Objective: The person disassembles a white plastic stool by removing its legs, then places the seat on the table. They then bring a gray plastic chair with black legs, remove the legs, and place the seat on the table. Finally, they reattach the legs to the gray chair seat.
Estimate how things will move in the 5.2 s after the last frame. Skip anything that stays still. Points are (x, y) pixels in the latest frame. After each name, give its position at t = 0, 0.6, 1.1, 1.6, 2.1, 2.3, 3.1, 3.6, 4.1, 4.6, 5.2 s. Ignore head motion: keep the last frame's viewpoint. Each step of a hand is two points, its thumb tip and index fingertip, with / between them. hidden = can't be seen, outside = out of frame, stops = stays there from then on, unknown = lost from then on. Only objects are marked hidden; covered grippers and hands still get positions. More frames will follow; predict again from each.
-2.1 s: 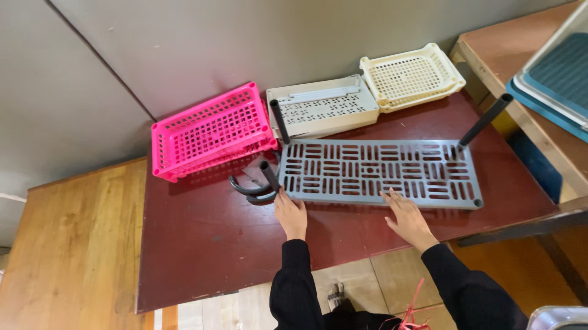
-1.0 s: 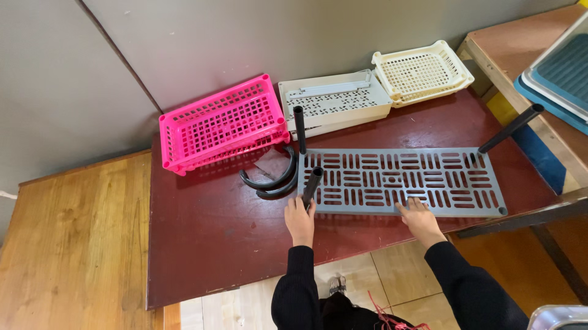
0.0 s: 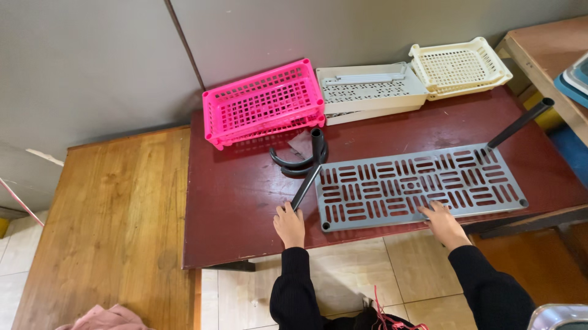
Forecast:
straight black tube leg: (306, 187) (294, 187) (321, 180) (291, 187) (281, 190) (278, 188) (281, 187) (276, 189) (329, 172) (355, 164) (354, 182)
left hand: (298, 209)/(288, 202) (277, 216)/(268, 205) (130, 310)/(109, 314) (127, 318)/(104, 322) (128, 317)/(103, 322) (128, 317)/(102, 321) (125, 308)/(95, 313) (269, 193)/(262, 173) (305, 193)/(304, 169) (325, 174)/(317, 159) (328, 155)/(322, 159)
right hand: (426, 220)/(417, 202) (338, 208)/(329, 187) (317, 194)/(303, 179) (287, 194)/(288, 178) (279, 197)/(278, 180) (277, 195)/(276, 178) (278, 194)/(279, 178) (283, 196)/(279, 180) (332, 182)/(338, 168) (354, 176)/(366, 165) (348, 208)/(365, 186)

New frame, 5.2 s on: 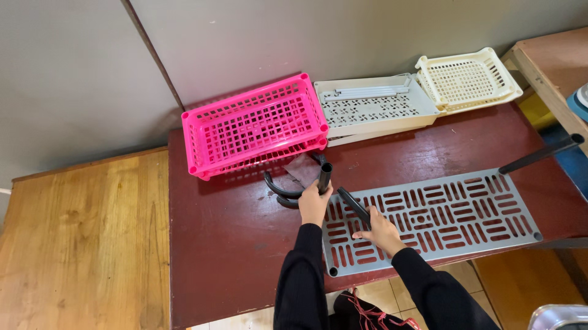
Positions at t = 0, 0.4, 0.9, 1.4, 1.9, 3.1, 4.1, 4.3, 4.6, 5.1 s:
straight black tube leg: (356, 208) (359, 209) (365, 208) (399, 202) (418, 197) (458, 184) (442, 179) (438, 171) (421, 157) (400, 153)
straight black tube leg: (324, 181) (308, 173) (340, 191) (392, 198) (432, 180) (484, 166) (471, 167) (467, 160) (442, 145) (408, 141)
straight black tube leg: (540, 155) (540, 155) (540, 155) (540, 155) (540, 155) (518, 169) (465, 169) (460, 159) (440, 140) (416, 142)
left hand: (331, 184)/(323, 187) (324, 173)/(323, 185) (334, 192)/(333, 187) (378, 194)/(379, 195) (423, 207)/(409, 185) (468, 185)/(451, 178) (433, 175)/(443, 175) (426, 167)/(437, 164) (374, 173)/(371, 168) (317, 201)/(305, 189)
right hand: (352, 238)/(368, 212) (354, 238)/(369, 213) (374, 223)/(373, 208) (410, 208)/(395, 201) (434, 188)/(425, 181) (488, 182)/(485, 179) (442, 198)/(444, 177) (436, 188)/(434, 171) (417, 165)/(415, 154) (394, 168)/(396, 157)

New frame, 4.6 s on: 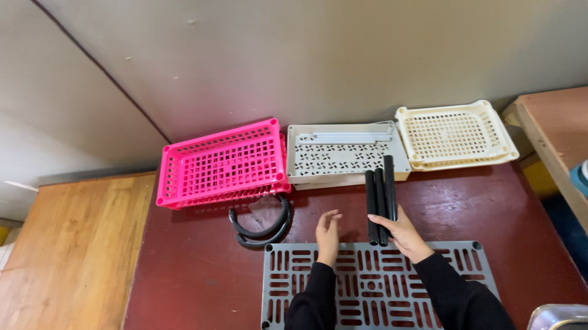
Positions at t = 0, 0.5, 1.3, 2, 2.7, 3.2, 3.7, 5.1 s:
gray slotted plastic shelf: (371, 285) (371, 285) (371, 285) (371, 285) (386, 274) (391, 299) (398, 288) (395, 280)
straight black tube leg: (381, 207) (359, 200) (380, 239) (387, 246) (443, 269) (448, 268) (416, 283) hidden
straight black tube leg: (372, 207) (350, 200) (373, 239) (381, 249) (437, 276) (440, 278) (414, 292) hidden
straight black tube leg: (390, 195) (356, 194) (375, 231) (380, 238) (462, 281) (469, 291) (423, 295) hidden
pair of curved black handles: (263, 234) (265, 229) (267, 225) (299, 234) (305, 230) (332, 312) (348, 289) (341, 294)
left hand: (335, 216)/(336, 210) (288, 233)/(278, 220) (286, 230)/(280, 220) (317, 242)/(316, 234) (323, 248)/(319, 235) (347, 328)/(349, 318) (362, 297)/(364, 289) (290, 263)/(286, 254)
right hand: (373, 216)/(379, 202) (348, 217)/(356, 204) (376, 260)/(378, 244) (389, 278)/(403, 253) (436, 307)/(457, 283) (460, 309)/(477, 281) (446, 307)/(434, 272) (512, 326)/outside

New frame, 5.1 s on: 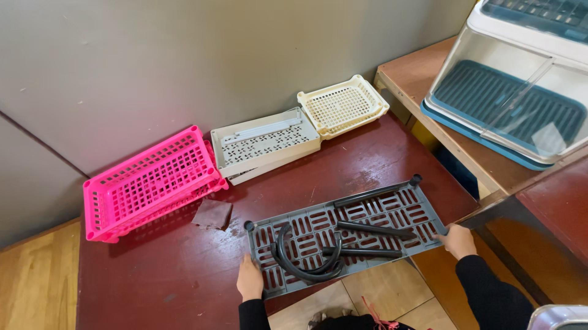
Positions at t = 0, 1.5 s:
gray slotted plastic shelf: (345, 235) (436, 217)
left hand: (254, 259)/(248, 254) (320, 182)/(324, 189)
right hand: (432, 233)/(446, 232) outside

